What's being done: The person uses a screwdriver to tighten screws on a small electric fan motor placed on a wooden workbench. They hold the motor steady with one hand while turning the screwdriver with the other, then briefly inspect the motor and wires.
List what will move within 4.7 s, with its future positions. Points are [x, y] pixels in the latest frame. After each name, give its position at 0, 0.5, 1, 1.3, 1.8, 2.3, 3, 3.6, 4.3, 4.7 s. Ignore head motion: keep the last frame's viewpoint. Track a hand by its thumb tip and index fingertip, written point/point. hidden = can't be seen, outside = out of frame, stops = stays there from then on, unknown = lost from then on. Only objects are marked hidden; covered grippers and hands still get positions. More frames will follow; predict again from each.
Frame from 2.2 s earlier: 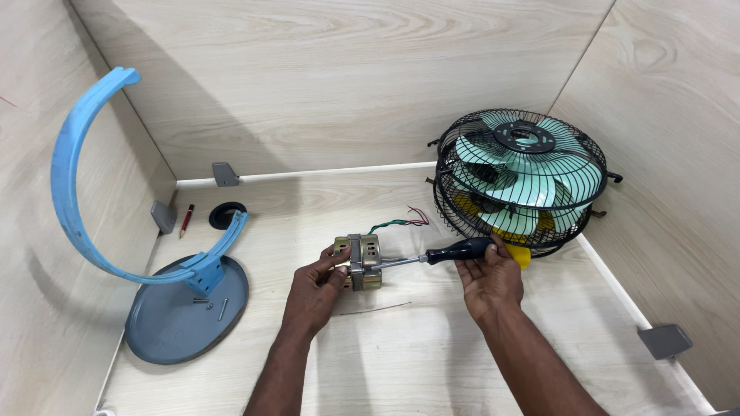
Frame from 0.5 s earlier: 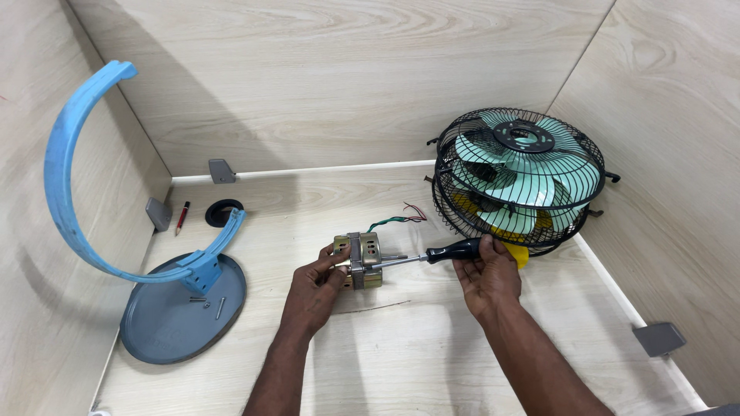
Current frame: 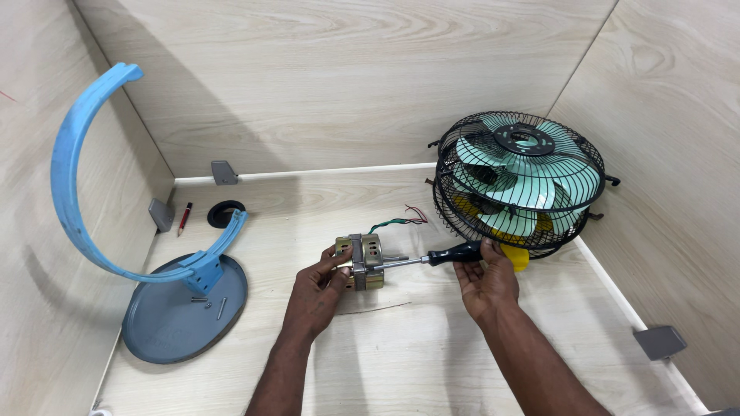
left hand: [345, 274]/[353, 250] [350, 269]/[349, 250] [352, 266]/[348, 265] [348, 271]/[342, 267] [345, 268]/[336, 266] [346, 269]/[338, 275] stops

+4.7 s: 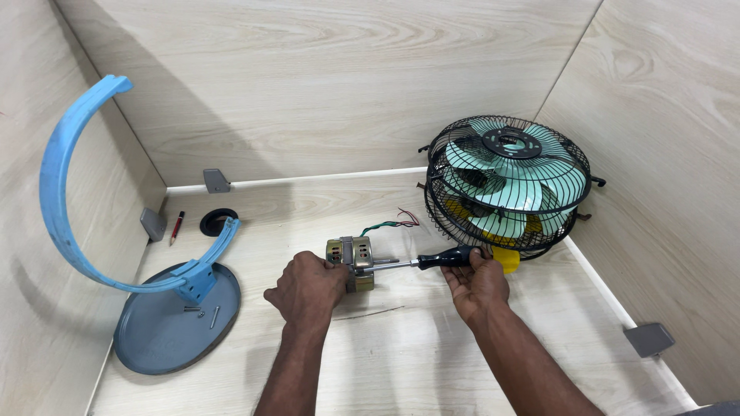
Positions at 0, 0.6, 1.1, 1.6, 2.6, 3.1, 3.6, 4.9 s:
black-handled screwdriver: [432, 260] [437, 261] [433, 269] [437, 288] stops
left hand: [344, 276]/[334, 282] [352, 284]/[336, 258] [363, 284]/[341, 239] [363, 283]/[330, 244] [351, 279]/[332, 263] [342, 280]/[339, 273] [338, 277]/[336, 276] [329, 249]/[331, 247]
right hand: [475, 252]/[473, 246] [476, 253]/[474, 248] [478, 263]/[469, 262] [482, 289]/[473, 286] [404, 264]/[412, 251] [366, 279]/[363, 265] [365, 278]/[364, 270] [353, 259]/[358, 259]

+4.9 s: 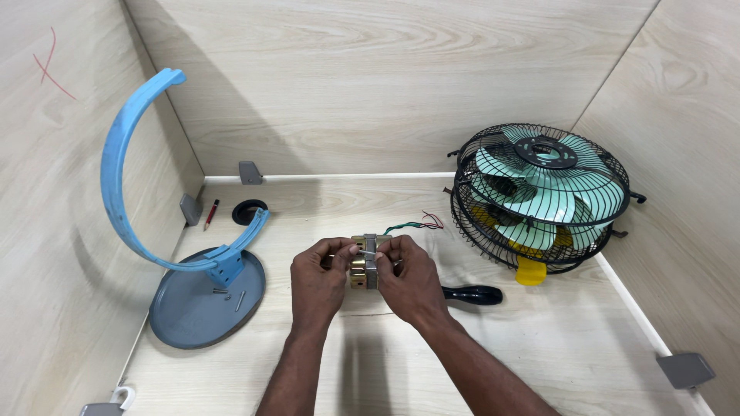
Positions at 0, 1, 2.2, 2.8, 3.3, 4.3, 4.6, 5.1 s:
long silver motor screw: [372, 253] [356, 258] [264, 279] [233, 290] [239, 297] [253, 293] stops
left hand: [355, 245]/[357, 243] [350, 261]/[350, 266] [260, 287]/[260, 290] [229, 297]/[230, 299] [226, 296]/[224, 292] [341, 246]/[331, 252] [353, 242]/[343, 252] [362, 243]/[350, 256]
right hand: [378, 257]/[383, 257] [361, 257]/[359, 252] [276, 321]/[265, 287] [243, 321]/[232, 298] [251, 320]/[245, 296] [381, 258]/[374, 250] [396, 266]/[413, 239] [387, 249]/[401, 262]

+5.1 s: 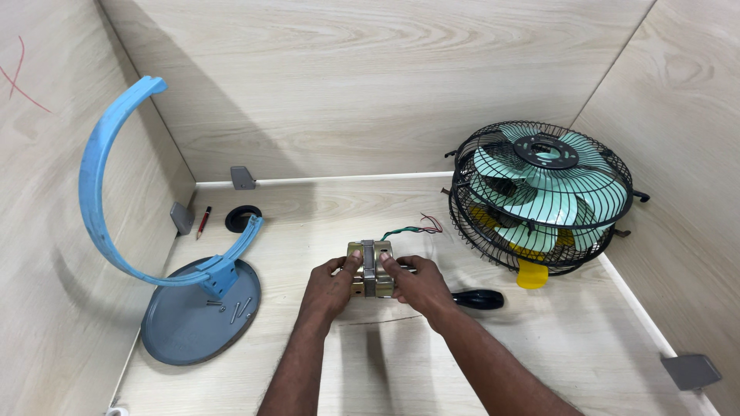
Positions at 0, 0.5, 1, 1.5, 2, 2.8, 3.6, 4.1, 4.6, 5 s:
black-handled screwdriver: [461, 298] [461, 298] [461, 298] [461, 298] [432, 300] [443, 291] [449, 274] [441, 275] [443, 278] [444, 280]
left hand: [358, 252]/[346, 264] [360, 268]/[348, 254] [363, 285]/[341, 256] [366, 290]/[351, 245] [360, 288]/[355, 242] [375, 284]/[364, 248] [377, 281]/[362, 252] [369, 273]/[363, 265] [379, 273]/[366, 267] [380, 273]/[367, 267]
right hand: [384, 258]/[399, 269] [384, 271]/[389, 253] [386, 287]/[399, 258] [388, 294]/[406, 263] [425, 314]/[430, 280] [446, 303]/[437, 294] [448, 287]/[446, 274] [435, 291]/[449, 278] [436, 292]/[452, 277] [465, 270]/[486, 258]

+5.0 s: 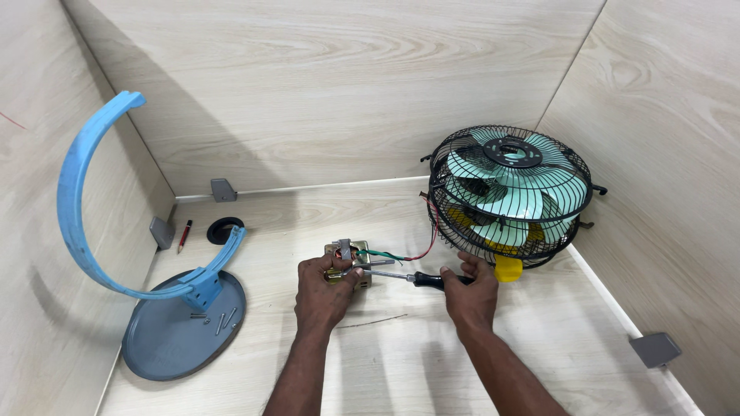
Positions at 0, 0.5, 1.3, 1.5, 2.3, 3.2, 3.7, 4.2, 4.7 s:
right hand: [442, 267]/[461, 255] [450, 263]/[476, 265] [451, 255]/[474, 251] stops

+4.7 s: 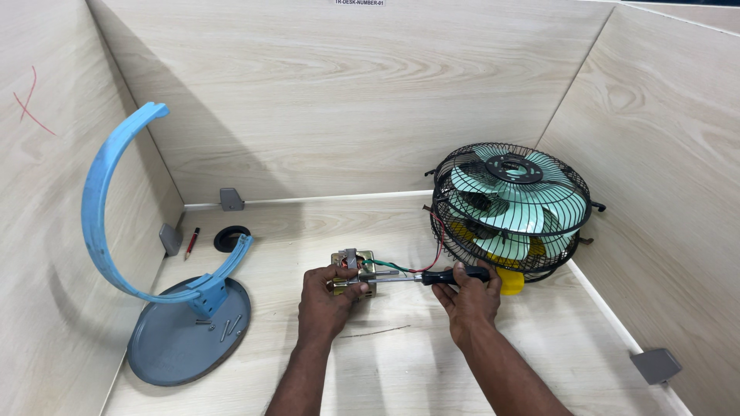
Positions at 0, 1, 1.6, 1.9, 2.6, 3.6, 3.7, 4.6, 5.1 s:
right hand: [458, 266]/[479, 264] [457, 266]/[477, 264] [462, 264]/[480, 266] [457, 266]/[476, 265] [456, 263]/[479, 265] [465, 262]/[477, 250] stops

